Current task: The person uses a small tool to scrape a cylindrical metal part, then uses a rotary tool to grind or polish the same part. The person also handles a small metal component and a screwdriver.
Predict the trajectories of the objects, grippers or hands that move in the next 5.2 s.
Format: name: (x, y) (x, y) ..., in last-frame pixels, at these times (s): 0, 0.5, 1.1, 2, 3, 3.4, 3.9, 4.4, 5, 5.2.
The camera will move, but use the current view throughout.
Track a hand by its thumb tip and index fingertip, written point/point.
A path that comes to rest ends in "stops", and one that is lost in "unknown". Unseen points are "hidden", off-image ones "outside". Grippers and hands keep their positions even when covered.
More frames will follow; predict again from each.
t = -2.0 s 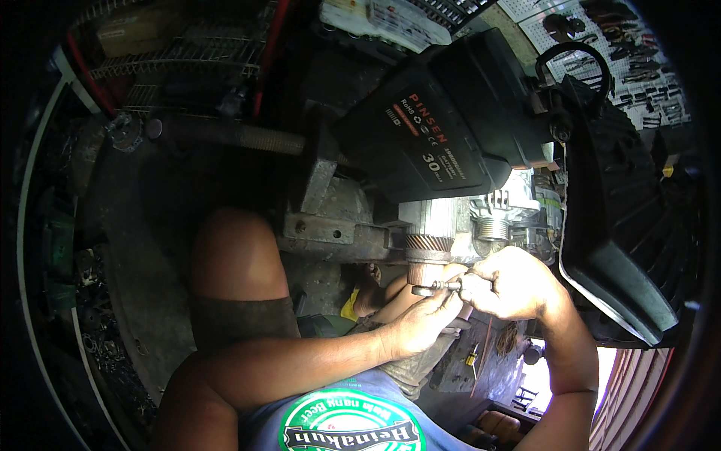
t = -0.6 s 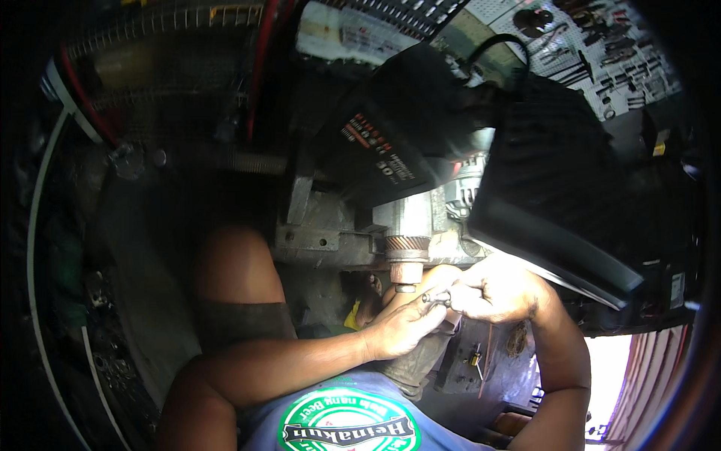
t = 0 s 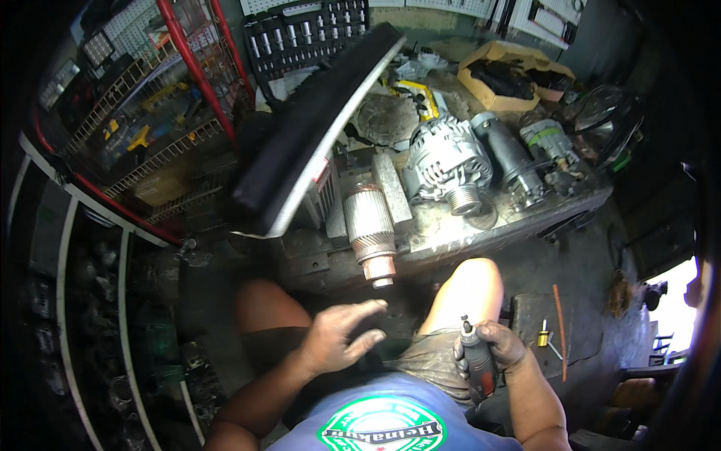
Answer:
dark rotary tool with silver tip: (478, 361) (483, 351) (482, 353) (539, 304) (436, 270) (440, 265) (447, 264) stops
left hand: (380, 336)/(382, 304) (400, 344)/(391, 328) (380, 304)/(369, 302) (429, 335)/(426, 318) (439, 294)/(458, 273) (436, 279)/(461, 265) stops
right hand: (481, 327)/(455, 351) (490, 326)/(462, 353) (491, 331)/(463, 355) (536, 287)/(522, 299) (408, 279)/(419, 280) (416, 273)/(426, 277) (438, 270)/(447, 268) (430, 266)/(441, 268) (426, 269)/(447, 262) (429, 269)/(450, 261)

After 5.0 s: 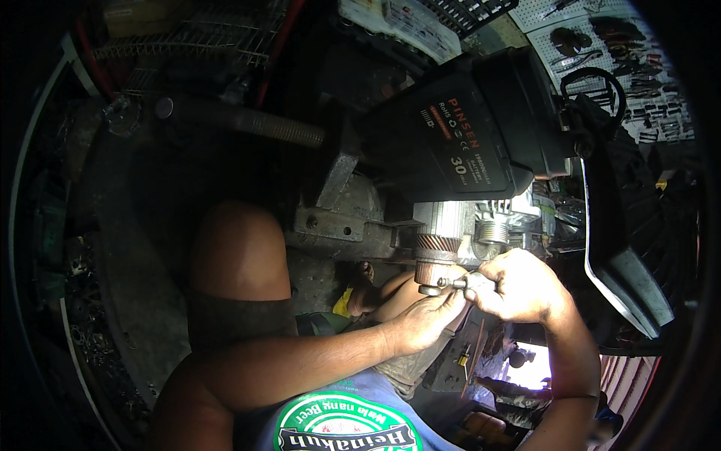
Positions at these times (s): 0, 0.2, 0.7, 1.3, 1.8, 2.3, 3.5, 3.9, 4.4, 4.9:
left hand: (464, 293)/(470, 284) (463, 296)/(468, 287) (464, 289)/(477, 290) (464, 287)/(475, 289) (462, 289)/(476, 288) (463, 283)/(477, 286) (460, 288)/(476, 290) (465, 295)/(481, 295) (462, 291)/(474, 288) (462, 288)/(475, 286)

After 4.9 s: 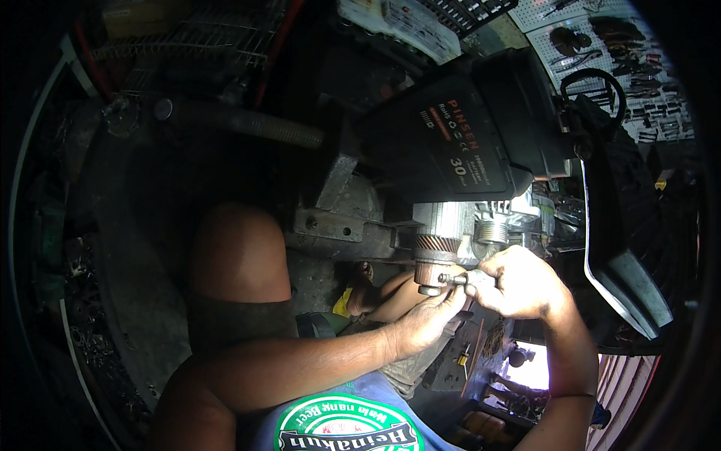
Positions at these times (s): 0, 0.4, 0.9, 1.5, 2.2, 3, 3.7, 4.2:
dark rotary tool with silver tip: (478, 281) (477, 285) (477, 285) (477, 285) (477, 294) (475, 288) (491, 307) (435, 382)
left hand: (461, 288)/(474, 286) (462, 292)/(476, 290) (462, 292)/(478, 293) (461, 292)/(475, 292) (463, 303)/(476, 301) (461, 296)/(475, 290) (468, 319)/(475, 300) (448, 345)/(453, 340)
right hand: (476, 287)/(488, 287) (476, 290)/(482, 290) (475, 291)/(482, 290) (472, 292)/(481, 291) (469, 304)/(474, 309) (472, 292)/(474, 295) (490, 319)/(480, 318) (459, 354)/(440, 350)

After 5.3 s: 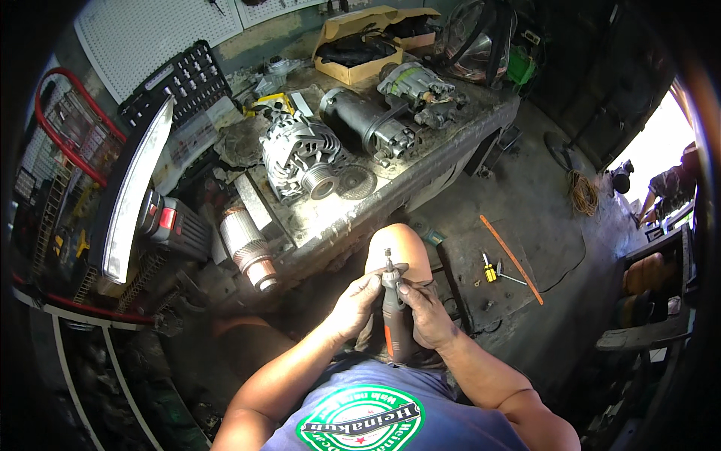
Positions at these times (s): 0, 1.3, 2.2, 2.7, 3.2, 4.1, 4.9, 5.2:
dark rotary tool with silver tip: (395, 317) (388, 323) (388, 326) (387, 323) (400, 323) (374, 309) (370, 314) (365, 312)
left hand: (378, 277)/(402, 270) (371, 263)/(383, 261) (371, 270)/(381, 259) (375, 263)/(378, 250) (356, 265)/(363, 257) (343, 285)/(358, 271) (342, 280)/(359, 271) (361, 283)/(373, 281)
right hand: (401, 288)/(383, 279) (388, 307)/(378, 297) (383, 305)/(381, 300) (378, 298)/(383, 292) (369, 281)/(375, 302) (364, 330)/(375, 290) (353, 332)/(369, 294) (344, 327)/(366, 293)

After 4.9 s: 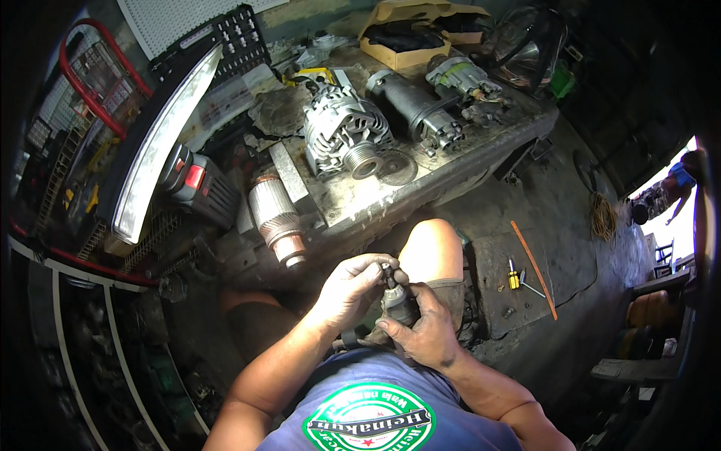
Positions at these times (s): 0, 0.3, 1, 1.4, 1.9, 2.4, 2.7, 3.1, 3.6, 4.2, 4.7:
dark rotary tool with silver tip: (399, 306) (393, 303) (409, 314) (417, 315) (423, 333) (422, 333) (429, 339) (435, 339) (438, 338) (456, 328) (451, 329)
small silver T-handle wrench: (531, 286) (531, 286) (518, 280) (535, 286) (499, 299) (496, 304) (489, 317) (486, 312) (480, 313) (473, 318) (481, 314)
left hand: (377, 267)/(393, 260) (397, 272)/(406, 271) (425, 284)/(425, 294) (431, 293)/(436, 301) (431, 312)/(450, 313) (430, 325)/(446, 316) (433, 333)/(455, 324) (453, 328)/(459, 330) (449, 328)/(457, 331) (456, 329)/(461, 331) (452, 335)/(455, 328)
right hand: (377, 322)/(399, 285) (369, 316)/(395, 283) (514, 290)/(515, 275) (534, 290)/(536, 279) (503, 306)/(500, 289) (497, 314)/(492, 296) (492, 326)/(486, 308) (492, 320)/(484, 304) (487, 321)/(477, 305) (493, 319)/(475, 310) (485, 321)/(478, 311)

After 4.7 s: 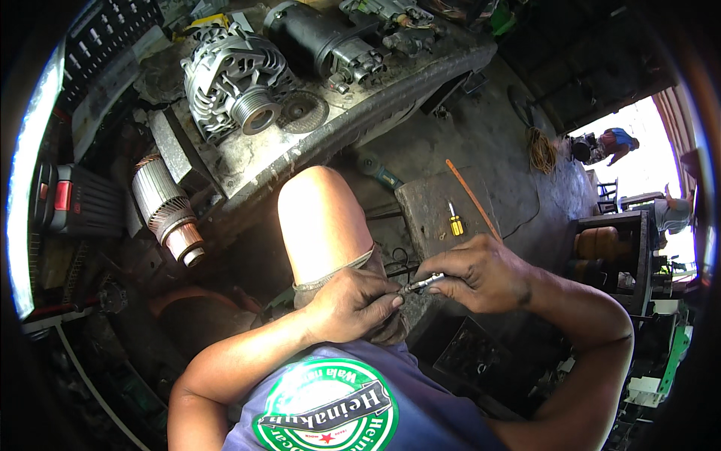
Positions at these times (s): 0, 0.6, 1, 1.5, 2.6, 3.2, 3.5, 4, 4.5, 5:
dark rotary tool with silver tip: (394, 297) (407, 300) (409, 300) (409, 297) (405, 300) (405, 295) (408, 297) (405, 296) (388, 301) (382, 309)
small silver T-handle wrench: (427, 281) (428, 290) (429, 295) (443, 281) hidden hidden hidden (437, 285) (437, 278) (443, 282)
left hand: (396, 304)/(398, 294) (409, 308)/(409, 302) (410, 308)/(409, 304) (407, 308)/(408, 295) (402, 313)/(404, 300) (403, 307)/(407, 297) (407, 308)/(409, 297) (407, 304)/(408, 295) (392, 312)/(395, 296) (395, 327)/(398, 291)
right hand: (433, 290)/(422, 278) (441, 293)/(420, 284) (436, 304)/(420, 288) (438, 290)/(431, 288) (440, 299)/(417, 288) (447, 302)/(419, 289) (449, 304)/(420, 288) (433, 294)/(424, 283) (431, 290)/(425, 279) (426, 305)/(426, 281)

